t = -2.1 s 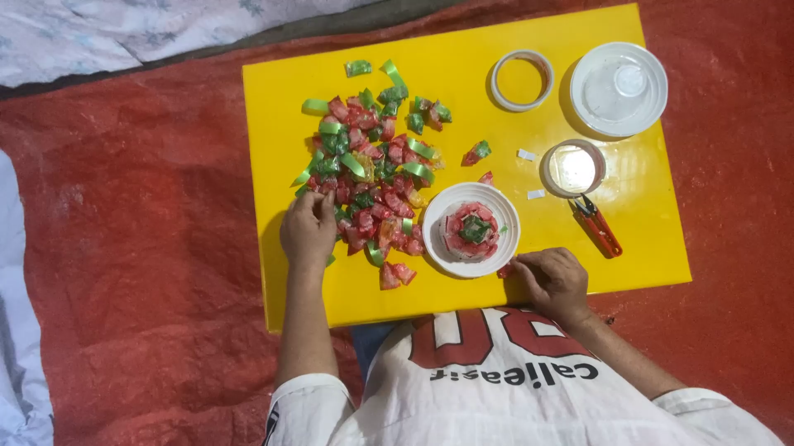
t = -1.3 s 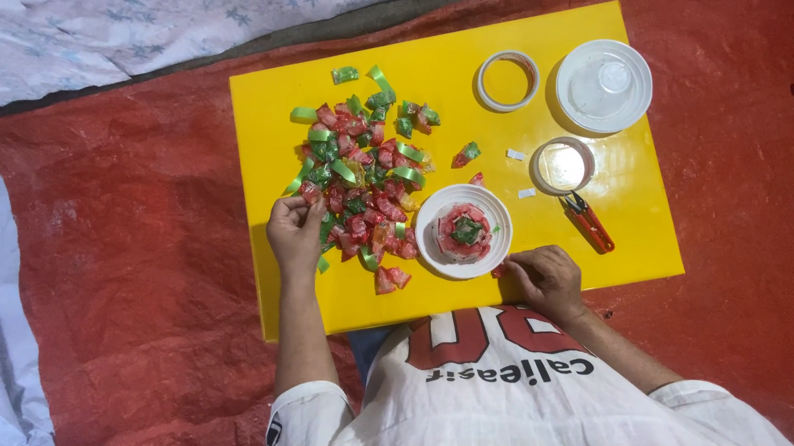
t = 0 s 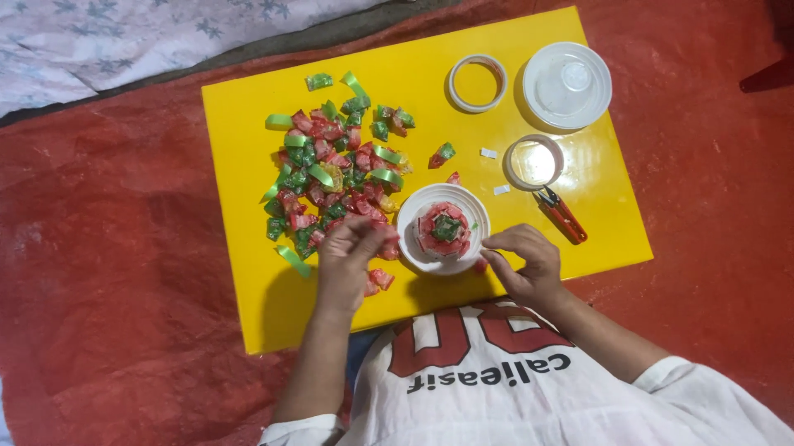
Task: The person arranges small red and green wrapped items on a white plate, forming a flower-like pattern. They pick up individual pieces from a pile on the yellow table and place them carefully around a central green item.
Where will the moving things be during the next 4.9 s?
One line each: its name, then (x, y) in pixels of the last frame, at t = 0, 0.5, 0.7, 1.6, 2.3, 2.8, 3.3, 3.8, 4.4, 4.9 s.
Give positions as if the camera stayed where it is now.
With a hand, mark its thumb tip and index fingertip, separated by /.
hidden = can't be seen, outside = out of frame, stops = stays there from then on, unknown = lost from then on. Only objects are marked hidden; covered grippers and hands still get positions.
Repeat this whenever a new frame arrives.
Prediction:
red wrapped petal piece: (386, 235) (431, 246) (442, 245) (456, 250) (461, 252) (459, 253) hidden hidden (476, 273) (470, 274)
left hand: (384, 233)/(383, 227) (432, 256)/(428, 243) (438, 259)/(439, 254) (449, 264)/(448, 245) (455, 268)/(459, 249) (462, 265)/(461, 245) (436, 254)/(434, 258) (457, 258)/(457, 258) (478, 278)/(478, 275) (472, 270)/(473, 275)
right hand: (482, 252)/(480, 243) (452, 255)/(443, 240) (446, 262)/(438, 240) (468, 259)/(458, 241) (473, 255)/(459, 246) (464, 259)/(456, 248) (495, 253)/(487, 244) (478, 279)/(473, 260) (470, 280)/(463, 277) (469, 281)/(460, 278)

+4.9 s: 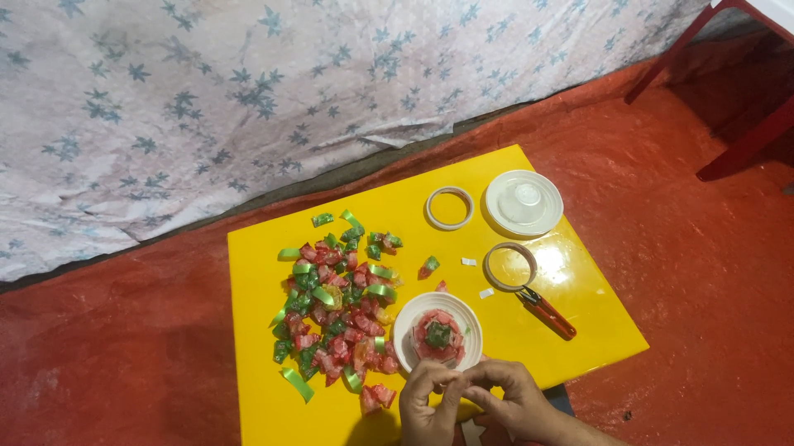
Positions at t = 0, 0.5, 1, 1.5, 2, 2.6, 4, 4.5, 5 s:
red wrapped petal piece: (464, 381) (458, 382) (468, 404) (488, 437) outside (491, 351) (463, 344) (461, 336) (461, 338)
left hand: (462, 376)/(465, 381) (458, 378)/(460, 384) (468, 403)/(468, 405) (487, 439)/(490, 439) (491, 433)/(493, 445) (462, 404)/(425, 349) (464, 374)/(448, 314) stops
right hand: (465, 389)/(457, 386) (460, 393)/(452, 384) (476, 416)/(466, 408) outside/(485, 437) outside/(494, 435) (490, 368)/(489, 338) (472, 343)/(463, 336) stops

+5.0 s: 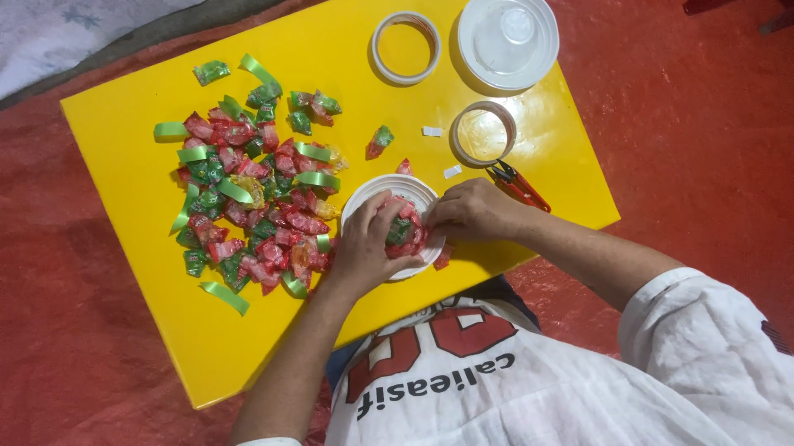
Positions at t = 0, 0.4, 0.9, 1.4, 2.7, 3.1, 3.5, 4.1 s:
left hand: (422, 259)/(406, 203) (425, 264)/(395, 188) (420, 275)/(374, 195) (414, 267)/(402, 196) (425, 274)/(383, 187) (266, 225)/(256, 213) (221, 233)/(199, 220) (218, 208)/(228, 198)
right hand: (430, 228)/(423, 229) (446, 234)/(438, 230) (430, 260)/(428, 250) (418, 246)/(423, 239) (432, 250)/(436, 242) (445, 246)/(444, 240) (448, 240)/(447, 237) (450, 238)/(447, 235)

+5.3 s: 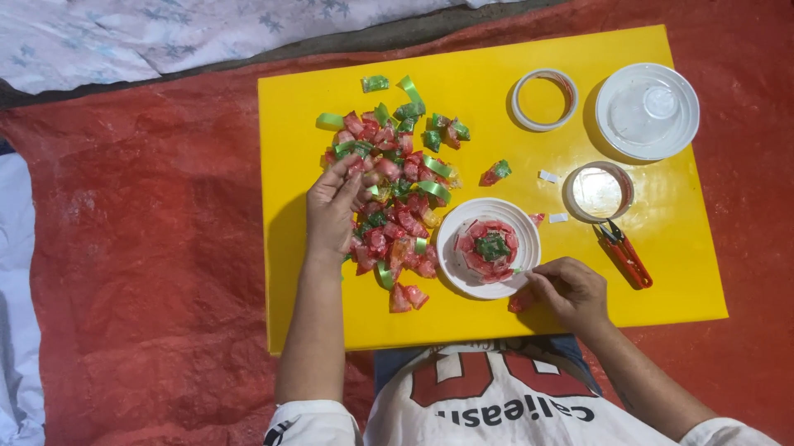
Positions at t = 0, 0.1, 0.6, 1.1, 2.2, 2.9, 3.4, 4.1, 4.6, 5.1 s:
red wrapped petal piece: (360, 167) (361, 177) (382, 200) (459, 251) (506, 263) (478, 269) (484, 271) (493, 274) (476, 262) (459, 249)
left hand: (357, 175)/(355, 154) (357, 179)/(358, 164) (368, 205)/(379, 185) (457, 269)/(438, 231) (505, 289)/(500, 257) (483, 277)/(479, 261) (480, 282)/(489, 263) (492, 285)/(503, 266) (477, 270)/(484, 255) (453, 260)/(463, 248)
right hand: (534, 275)/(532, 271) (534, 275)/(531, 271) (532, 274)/(529, 270) (495, 280)/(492, 263) (507, 277)/(503, 258) (500, 280)/(492, 262) (499, 282)/(488, 270) (506, 279)/(494, 264) (533, 293)/(525, 282) (509, 335)/(505, 334)

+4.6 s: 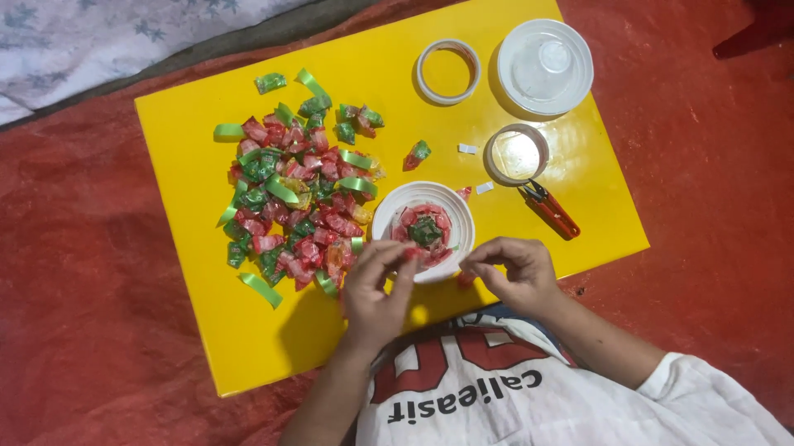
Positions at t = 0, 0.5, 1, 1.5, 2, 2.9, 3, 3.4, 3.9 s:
red wrapped petal piece: (411, 254) (389, 245) (434, 287) (471, 332) (484, 262) (450, 240) stops
left hand: (413, 261)/(416, 245) (385, 258)/(393, 243) (437, 297)/(434, 280) (465, 331)/(466, 330) (409, 283)/(398, 264) (452, 265)/(431, 206) stops
right hand: (473, 271)/(463, 262) (458, 319)/(453, 318) (461, 304)/(451, 294) (489, 349)/(475, 333) (482, 278)/(473, 249) (458, 251)/(457, 236) (458, 252)/(455, 239) (457, 243)/(454, 241) (454, 240)/(452, 243)

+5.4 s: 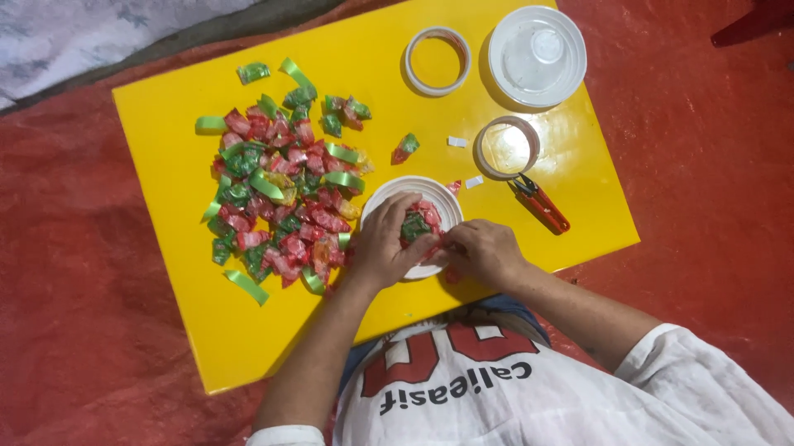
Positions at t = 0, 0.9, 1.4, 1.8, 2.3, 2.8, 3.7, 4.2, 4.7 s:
small red wrapped piece: (454, 187) (454, 187) (454, 187) (454, 187) (454, 187) (454, 187) (456, 176) (483, 216) (492, 208)
red wrapped piece: (452, 275) (452, 275) (452, 278) (452, 280) (453, 282) (461, 274) (497, 220) hidden hidden
left hand: (436, 242)/(422, 197) (411, 240)/(380, 173) (368, 266)/(359, 253) (410, 290)/(402, 273) (398, 279)/(401, 276) (390, 278)/(393, 275) (388, 278)/(390, 278) (389, 284)/(385, 283) (282, 220)/(271, 209)
right hand: (438, 250)/(444, 241) (447, 254)/(453, 248) (453, 274)/(445, 269) (445, 282)/(438, 278) (452, 290)/(451, 272) (460, 279)/(459, 267) (470, 181)/(467, 185) (494, 221)/(494, 213) (498, 217)/(504, 218)

